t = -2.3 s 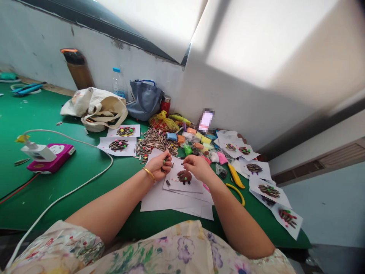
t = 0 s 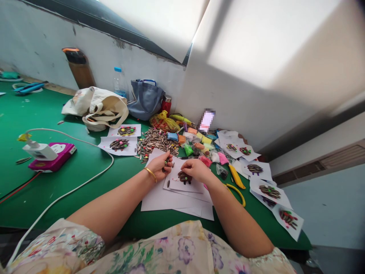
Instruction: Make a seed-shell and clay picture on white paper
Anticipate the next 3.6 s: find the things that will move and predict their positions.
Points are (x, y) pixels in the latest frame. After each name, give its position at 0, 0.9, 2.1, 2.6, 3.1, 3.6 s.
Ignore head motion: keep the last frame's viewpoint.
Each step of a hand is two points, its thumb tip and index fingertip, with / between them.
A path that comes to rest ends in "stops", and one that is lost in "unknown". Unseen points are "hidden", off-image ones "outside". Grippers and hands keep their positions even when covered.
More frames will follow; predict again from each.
single dark sunflower seed shell: (169, 183) (169, 183) (168, 183) (174, 165) hidden hidden
right hand: (184, 171)/(181, 171) (185, 171)/(180, 172) (173, 181)/(170, 179) (176, 169)/(176, 169) (181, 153)/(177, 150) (171, 162)/(169, 163)

